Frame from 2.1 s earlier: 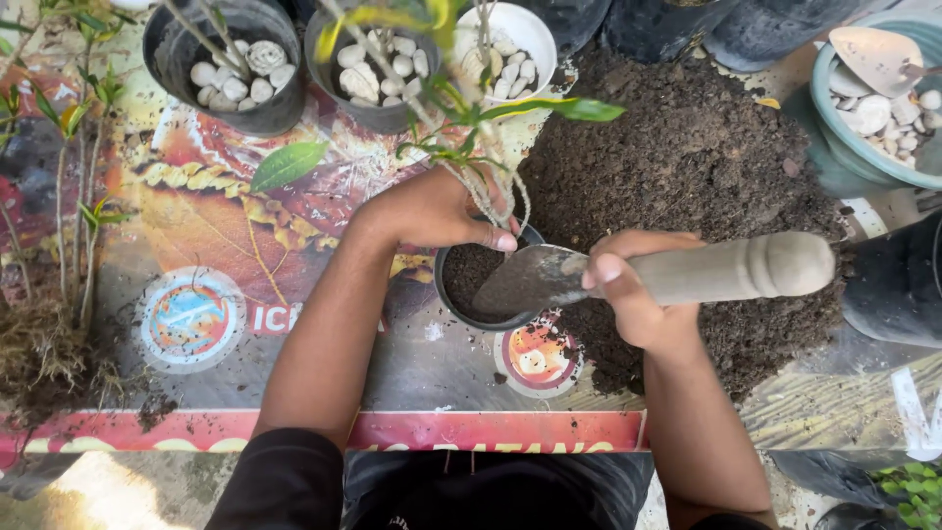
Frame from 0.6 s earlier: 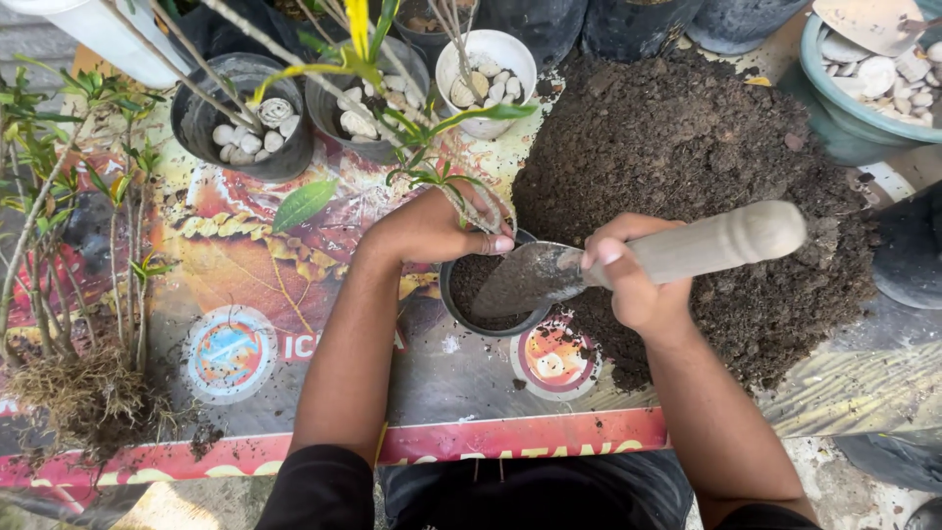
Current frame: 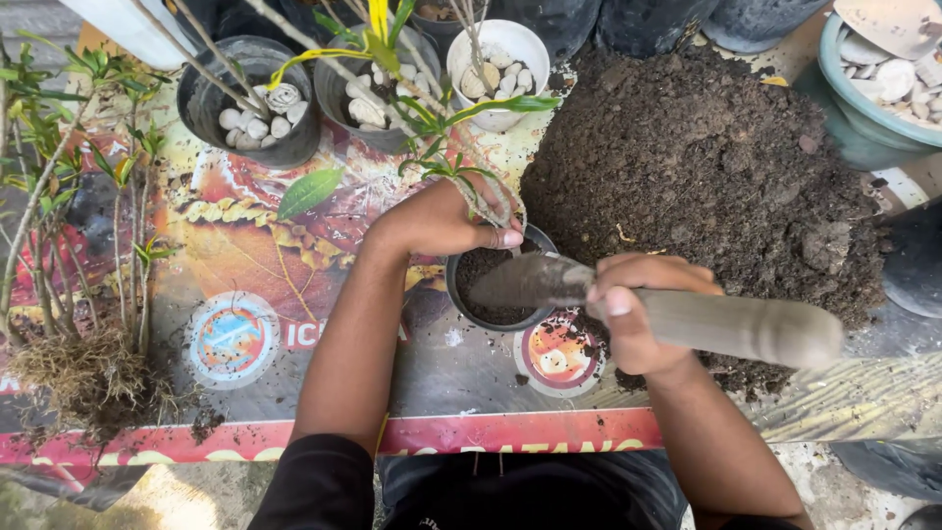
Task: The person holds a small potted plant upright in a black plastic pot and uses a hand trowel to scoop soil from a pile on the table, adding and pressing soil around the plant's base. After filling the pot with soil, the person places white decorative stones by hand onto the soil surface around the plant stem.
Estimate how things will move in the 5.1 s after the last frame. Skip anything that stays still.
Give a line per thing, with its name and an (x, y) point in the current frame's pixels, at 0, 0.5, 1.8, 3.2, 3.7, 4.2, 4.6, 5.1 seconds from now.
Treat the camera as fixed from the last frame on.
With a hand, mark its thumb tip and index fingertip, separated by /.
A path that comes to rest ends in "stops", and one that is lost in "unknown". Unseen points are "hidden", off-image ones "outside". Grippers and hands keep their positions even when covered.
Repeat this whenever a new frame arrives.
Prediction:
soil-covered hand trowel with wooden handle: (618, 302) (618, 289) (534, 377) (517, 367) (602, 375) (630, 365) (668, 342) (895, 362)
left hand: (516, 244)/(509, 233) (516, 246)/(511, 234) (519, 248)/(510, 234) (520, 245)/(511, 234) (518, 248)/(511, 238) (519, 247)/(512, 236) (514, 276)/(522, 246) (429, 236)/(424, 206)
right hand: (616, 282)/(602, 289) (617, 265)/(603, 274) (509, 406)/(519, 386) (477, 378)/(498, 376) (576, 401)/(574, 390) (641, 362)/(639, 349) (691, 357)/(682, 342) outside/(929, 390)

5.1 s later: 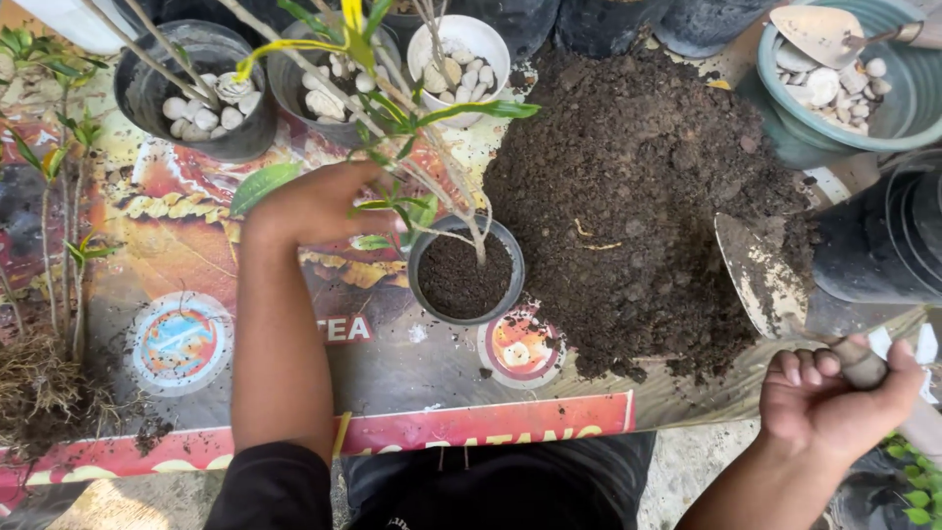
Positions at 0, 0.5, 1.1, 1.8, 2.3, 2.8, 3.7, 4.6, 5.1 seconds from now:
soil-covered hand trowel with wooden handle: (827, 339) (819, 295) (805, 310) (811, 262) (826, 199) (762, 207) (743, 227) stops
small black pot with leafy plant and soil: (465, 269) (456, 276) (439, 270) (424, 266) stops
round ridged white stone: hidden hidden hidden hidden hidden hidden hidden (939, 61) outside
left hand: (393, 225)/(388, 195) (406, 281)/(381, 295) (393, 244)/(387, 236) (390, 220)/(397, 204) (404, 325)/(380, 318) (448, 393)/(437, 355) (893, 79)/(888, 66) (817, 61)/(817, 68) (816, 91)/(804, 95)
right hand: (911, 358)/(856, 363) (894, 317)/(834, 303) (878, 340)/(821, 328) (886, 281)/(821, 273) (910, 231)/(840, 201) (783, 287)/(809, 281) outside (927, 62)/outside outside

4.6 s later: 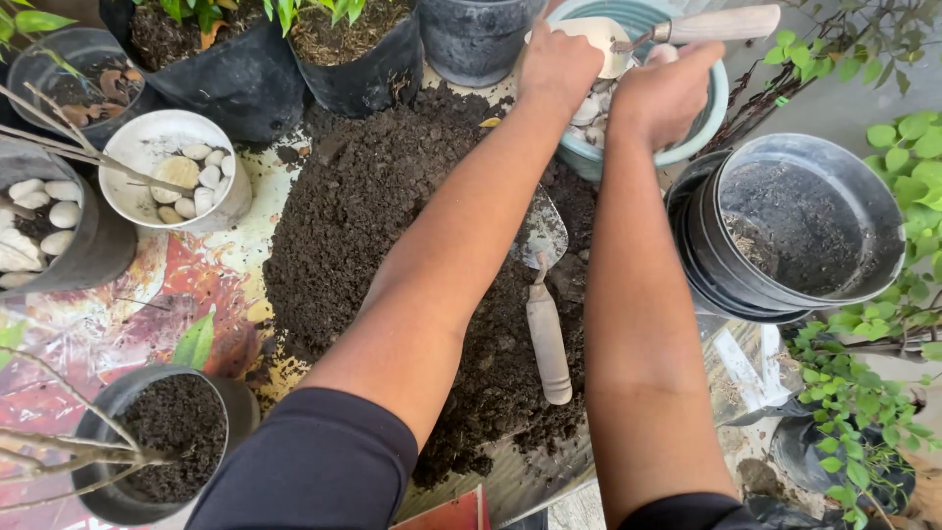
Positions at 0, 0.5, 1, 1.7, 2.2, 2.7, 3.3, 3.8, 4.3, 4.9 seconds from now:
round ridged white stone: (662, 56) (681, 64) (683, 70) (676, 67) (583, 91) (356, 385) (216, 466) (176, 459) (153, 492) (150, 457)
smooth oval white pebble: hidden hidden hidden hidden (418, 279) (221, 525) (0, 488) (38, 435) (80, 431) (62, 454)
left hand: (570, 73)/(574, 78) (586, 96)/(580, 101) (580, 96)/(578, 93) (562, 56)/(576, 55) (404, 271)/(424, 279) outside/(256, 504) (21, 508)/(27, 475) (48, 433)/(50, 419) (86, 433)/(79, 435) (29, 440)/(62, 437)
right hand: (654, 59)/(683, 59) (697, 57)/(714, 63) (694, 65)/(709, 71) (689, 61)/(705, 60) (570, 79)/(590, 76) (384, 367)/(391, 403) (245, 460)/(235, 447) (206, 463)/(202, 457) (188, 495)/(167, 501) (181, 454)/(170, 457)

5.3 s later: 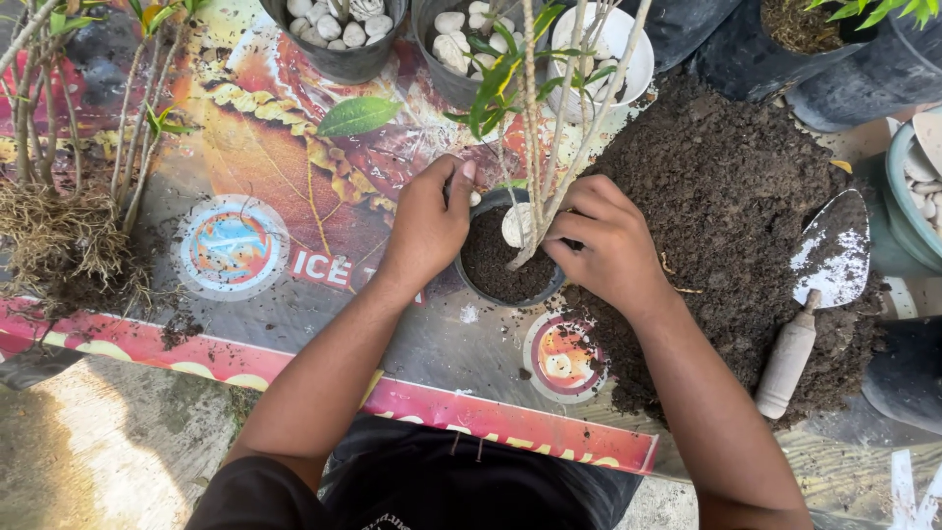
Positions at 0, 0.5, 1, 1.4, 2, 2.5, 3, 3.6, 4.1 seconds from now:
left hand: (469, 167)/(470, 183) (470, 168)/(472, 186) (470, 168)/(472, 185) (469, 168)/(472, 183) (476, 172)/(472, 175) (507, 230)/(489, 207) (504, 215)/(492, 193) (502, 217)/(494, 202) (502, 218)/(493, 202)
right hand: (549, 241)/(551, 233) (543, 237)/(531, 218) (551, 236)/(546, 217) (507, 243)/(534, 220) (510, 255)/(531, 194) (543, 252)/(529, 200) (528, 259)/(511, 197) (536, 260)/(515, 206) (543, 250)/(523, 215)

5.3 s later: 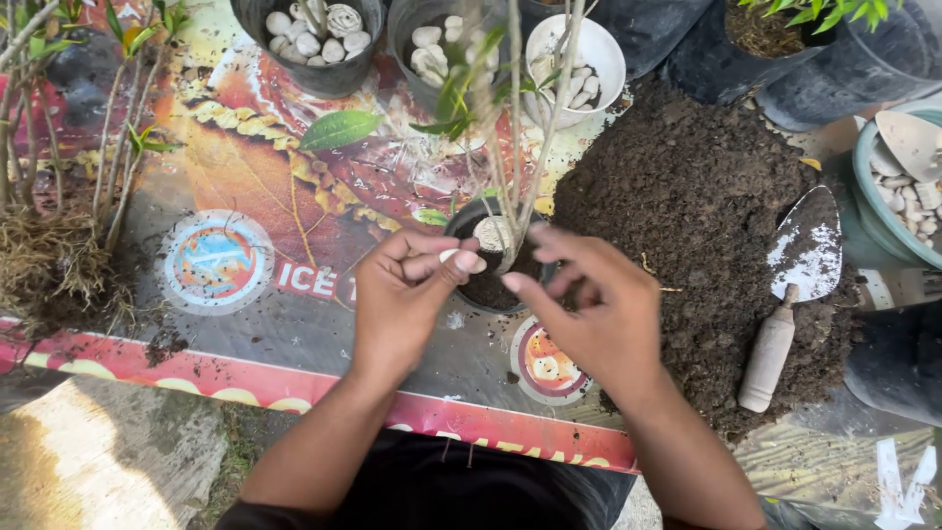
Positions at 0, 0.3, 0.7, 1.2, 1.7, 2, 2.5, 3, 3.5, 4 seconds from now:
smooth oval white pebble: (458, 259) (491, 304) (557, 262) (526, 244) (521, 239) (524, 242) (523, 243) (524, 249) (535, 267) (535, 267)
left hand: (464, 257)/(456, 248) (477, 284)/(474, 284) (450, 201)/(445, 209) (502, 226)/(515, 197) (502, 241)/(508, 194) (501, 241)/(507, 198) (497, 241)/(506, 197) (496, 237)/(497, 194) (491, 240)/(498, 196) (495, 217)/(523, 203)
right hand: (506, 293)/(519, 251) (494, 330)/(498, 288) (546, 274)/(548, 244) (524, 251)/(534, 230) (528, 255)/(530, 245) (525, 256)/(529, 245) (531, 259)/(531, 248) (518, 286)/(524, 252) (607, 263)/(616, 241) (754, 328)/(788, 332)

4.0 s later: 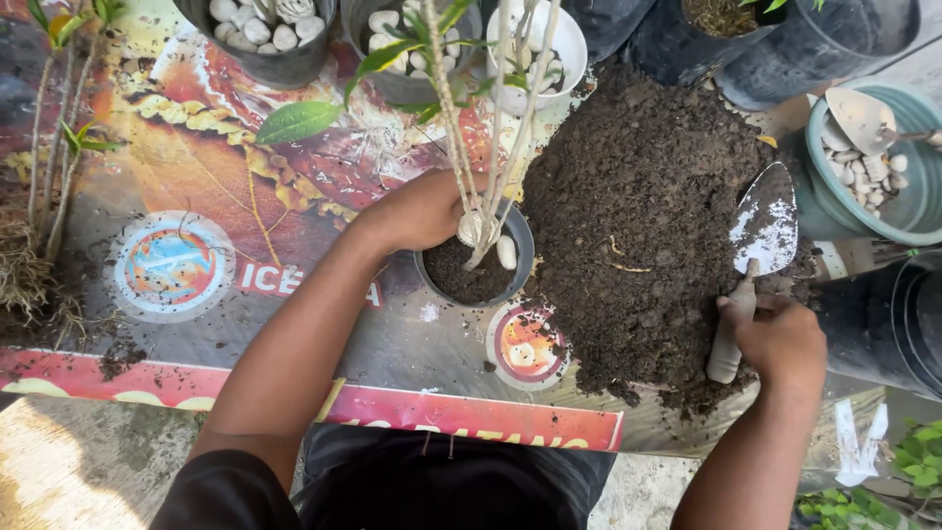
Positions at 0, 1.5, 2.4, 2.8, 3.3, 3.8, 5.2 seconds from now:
soil-covered hand trowel with wooden handle: (752, 269) (621, 283) (622, 279) (641, 281) (626, 283) (616, 294) (619, 177)
small black pot with leafy plant and soil: (474, 252) (474, 252) (474, 252) (474, 252) (474, 252) (474, 252) (458, 227)
left hand: (471, 200)/(499, 185) (467, 194)/(462, 193) (466, 197)/(462, 197) (465, 198)/(461, 197) (464, 199)/(462, 197) (467, 197)/(460, 198) (468, 166)/(485, 157)
right hand: (728, 303)/(760, 306) (679, 322)/(634, 273) (681, 311)/(638, 267) (698, 316)/(662, 274) (686, 316)/(649, 271) (665, 331)/(629, 286) (658, 207)/(638, 180)

